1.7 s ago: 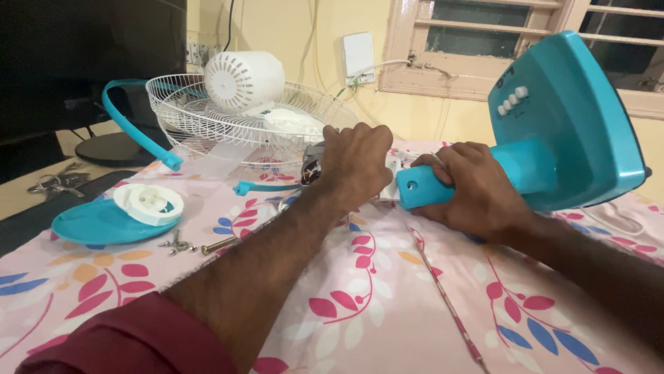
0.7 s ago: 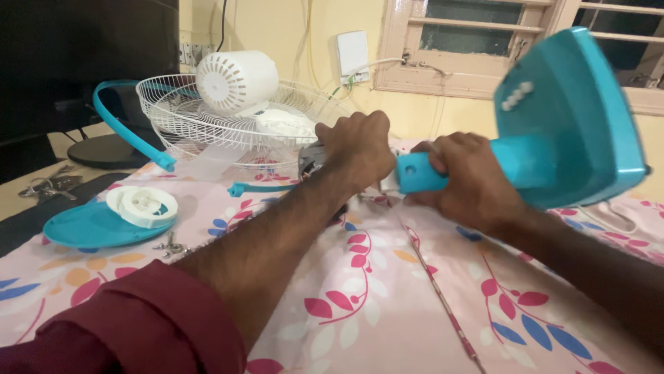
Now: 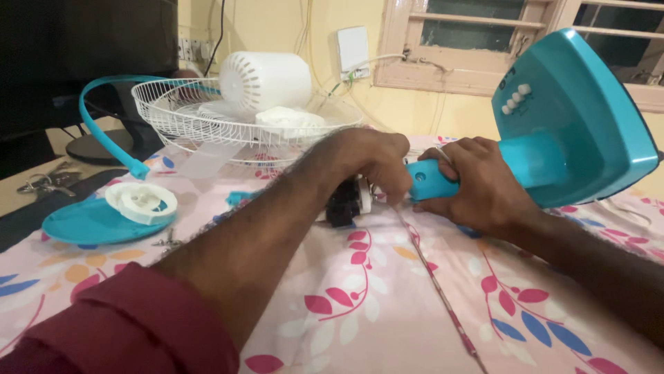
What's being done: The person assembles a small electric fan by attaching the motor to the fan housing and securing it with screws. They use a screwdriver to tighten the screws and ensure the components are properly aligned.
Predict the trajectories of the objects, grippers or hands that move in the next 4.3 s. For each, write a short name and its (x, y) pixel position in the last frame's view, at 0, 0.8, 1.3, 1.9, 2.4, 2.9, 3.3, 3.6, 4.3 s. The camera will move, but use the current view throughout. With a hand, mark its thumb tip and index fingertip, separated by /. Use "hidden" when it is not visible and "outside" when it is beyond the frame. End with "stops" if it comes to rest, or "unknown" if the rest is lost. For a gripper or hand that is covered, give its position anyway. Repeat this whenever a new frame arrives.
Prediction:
teal fan base with neck: (550, 141) (538, 141) (539, 141) (536, 140) (538, 139) (541, 139) (536, 137) (532, 140) (529, 146)
fan motor: (344, 197) (342, 197) (341, 193) (340, 192) (341, 191) (338, 188) (335, 182) (345, 188) (345, 188)
left hand: (397, 201)/(391, 171) (397, 207)/(391, 163) (397, 205)/(389, 169) (398, 207)/(390, 172) (400, 208)/(392, 159) (395, 206)/(388, 167) (395, 203)/(388, 171) (403, 183)/(389, 141) (217, 238)/(218, 212)
right hand: (422, 214)/(428, 165) (418, 213)/(423, 162) (416, 211)/(423, 159) (414, 205)/(435, 172) (424, 210)/(424, 171) (422, 208)/(419, 164) (415, 210)/(423, 169) (412, 205)/(423, 172) (411, 211)/(416, 169)

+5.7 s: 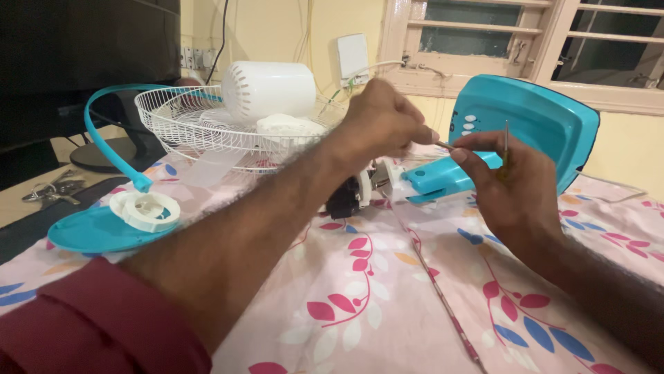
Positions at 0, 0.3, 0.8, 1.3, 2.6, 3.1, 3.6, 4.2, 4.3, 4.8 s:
teal fan base with neck: (516, 135) (516, 135) (529, 136) (541, 140) (549, 129) (537, 136) stops
fan motor: (350, 191) (350, 191) (329, 178) (323, 180) (325, 181) (323, 183) (318, 182) (318, 182) (317, 192) (314, 165)
yellow-handled screwdriver: (506, 154) (504, 160) (477, 169) (460, 168) (452, 130) (352, 115) (342, 126) (235, 107) (200, 155) (153, 213)
long brass bolt: (444, 145) (447, 149) (442, 146) (430, 145) (415, 176) stops
left hand: (435, 135)/(417, 130) (426, 222)/(390, 176) (421, 229)/(393, 183) (424, 211)/(387, 170) (422, 207)/(392, 175) (417, 210)/(390, 171) (416, 207)/(390, 172) (427, 197)/(397, 139) (417, 194)/(392, 159) (408, 187)/(381, 175)
right hand: (456, 158)/(460, 150) (456, 165)/(464, 161) (432, 209)/(434, 160) (424, 200)/(423, 156) (416, 177)/(424, 159) (351, 141)/(345, 149) (346, 148)/(335, 154) (230, 161)/(224, 151) (201, 210)/(188, 201) (164, 255)/(164, 242)

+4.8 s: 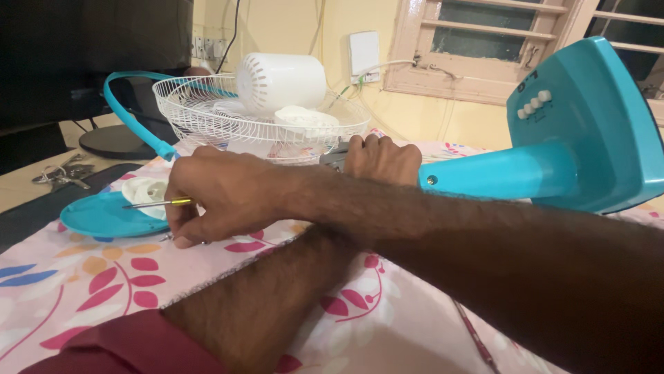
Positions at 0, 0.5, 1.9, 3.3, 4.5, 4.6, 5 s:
teal fan base with neck: (565, 151) (565, 151) (565, 151) (560, 143) (609, 153) (616, 156) (635, 155)
fan motor: (337, 163) (337, 163) (336, 189) (367, 196) (363, 202) (362, 196) (339, 163)
yellow-handled screwdriver: (176, 203) (194, 197) (265, 107) (437, 143) (468, 145) (472, 153) (486, 150)
small metal nut: hidden (182, 239) (218, 144) hidden hidden hidden hidden
left hand: (427, 190)/(400, 177) (432, 191)/(399, 177) (432, 194)/(404, 150) (443, 212)/(409, 182) (442, 190)/(409, 158) (445, 189)/(422, 151) (430, 188)/(418, 156)
right hand: (185, 245)/(185, 233) (193, 248)/(194, 235) (238, 141)/(229, 137) (433, 157)/(432, 155) (469, 150)/(467, 138) (474, 143)/(475, 132) (472, 127)/(482, 117)

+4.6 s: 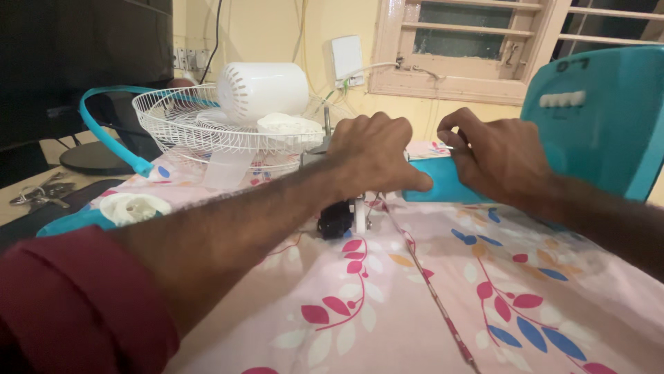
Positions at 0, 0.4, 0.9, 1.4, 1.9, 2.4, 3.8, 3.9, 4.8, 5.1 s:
teal fan base with neck: (576, 143) (589, 142) (599, 164) (590, 172) (590, 172) (590, 172) (546, 173) (547, 175) (574, 153) (562, 153)
fan motor: (340, 197) (314, 165) (294, 166) (292, 179) (288, 182) (288, 181) (293, 181) (292, 183) (291, 187) (293, 190)
yellow-handled screwdriver: (446, 148) (458, 144) (454, 97) (423, 64) (480, 95) (489, 125) (405, 224) (408, 224) (413, 210) (419, 211)
left hand: (421, 185)/(397, 149) (406, 184)/(392, 154) (381, 170)/(378, 155) (378, 181)/(376, 166) (376, 179)/(373, 164) (375, 188)/(376, 165) (379, 179)/(383, 146) (377, 181)/(385, 151) (391, 179)/(384, 143) (395, 181)/(386, 140)
right hand: (448, 138)/(448, 127) (443, 123)/(451, 112) (417, 133)/(418, 121) (391, 107)/(390, 109) (437, 99)/(428, 103) (433, 123)/(435, 134) (399, 202)/(400, 192) (399, 202)/(400, 192) (403, 175)/(406, 173) (405, 176)/(409, 172)

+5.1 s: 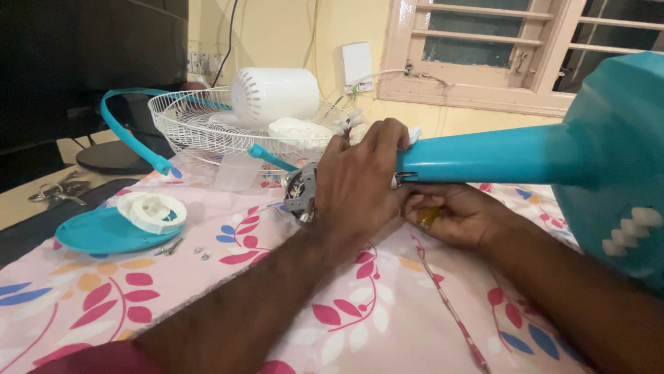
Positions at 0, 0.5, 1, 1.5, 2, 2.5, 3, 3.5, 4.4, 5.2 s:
teal fan base with neck: (581, 161) (578, 156) (575, 167) (563, 139) (550, 133) (554, 127) (550, 128) (548, 136) (545, 130) (546, 130)
fan motor: (306, 191) (310, 184) (327, 200) (324, 202) (333, 203) (329, 203) (328, 204) (330, 203) (331, 198) (332, 198)
yellow-handled screwdriver: (428, 216) (431, 213) (429, 222) (459, 215) (514, 189) (453, 89) (439, 80) (465, 100) (441, 95) (460, 105)
left hand: (408, 185)/(400, 144) (419, 153)/(413, 132) (394, 214)/(389, 159) (394, 186)/(378, 131) (406, 193)/(378, 130) (406, 180)/(379, 133) (397, 176)/(381, 129) (388, 164)/(381, 131) (391, 156)/(389, 139) (388, 141)/(382, 153)
right hand: (415, 181)/(419, 177) (412, 185)/(414, 179) (412, 191)/(414, 191) (429, 190)/(423, 195) (465, 165)/(456, 168) (402, 136)/(413, 127) (401, 133)/(408, 122) (410, 113)/(411, 105) (403, 144)/(416, 127) (414, 132)/(432, 146)

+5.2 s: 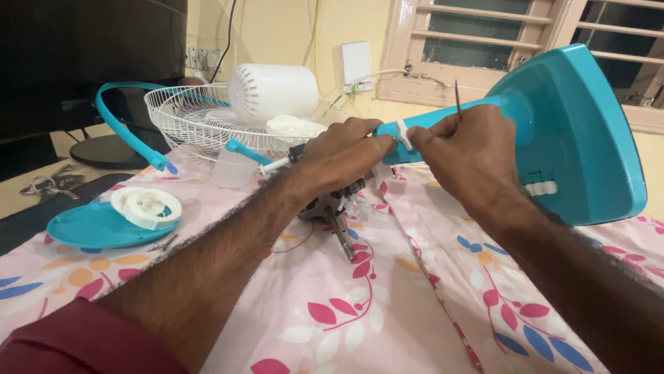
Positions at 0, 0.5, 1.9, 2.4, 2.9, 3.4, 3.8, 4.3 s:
teal fan base with neck: (545, 133) (539, 136) (545, 135) (532, 130) (543, 56) (512, 132) (514, 147) (524, 135)
fan motor: (330, 197) (330, 199) (329, 190) (322, 192) (294, 128) (294, 155) (304, 175) (300, 178)
yellow-handled screwdriver: (459, 107) (472, 174) (462, 229) (490, 192) (493, 150) (496, 212) (533, 233) (468, 152)
left hand: (387, 142)/(380, 154) (392, 146)/(381, 153) (397, 141)/(366, 149) (392, 131)/(358, 146) (395, 91)/(376, 64) (387, 191)/(386, 161) (401, 195)/(397, 180) (405, 192)/(403, 185)
right hand: (413, 133)/(430, 148) (434, 141)/(439, 153) (453, 176)/(445, 178) (474, 155)/(472, 155) (488, 104)/(487, 100) (482, 169)/(483, 165) (490, 181)/(473, 203) (410, 161)/(402, 161)

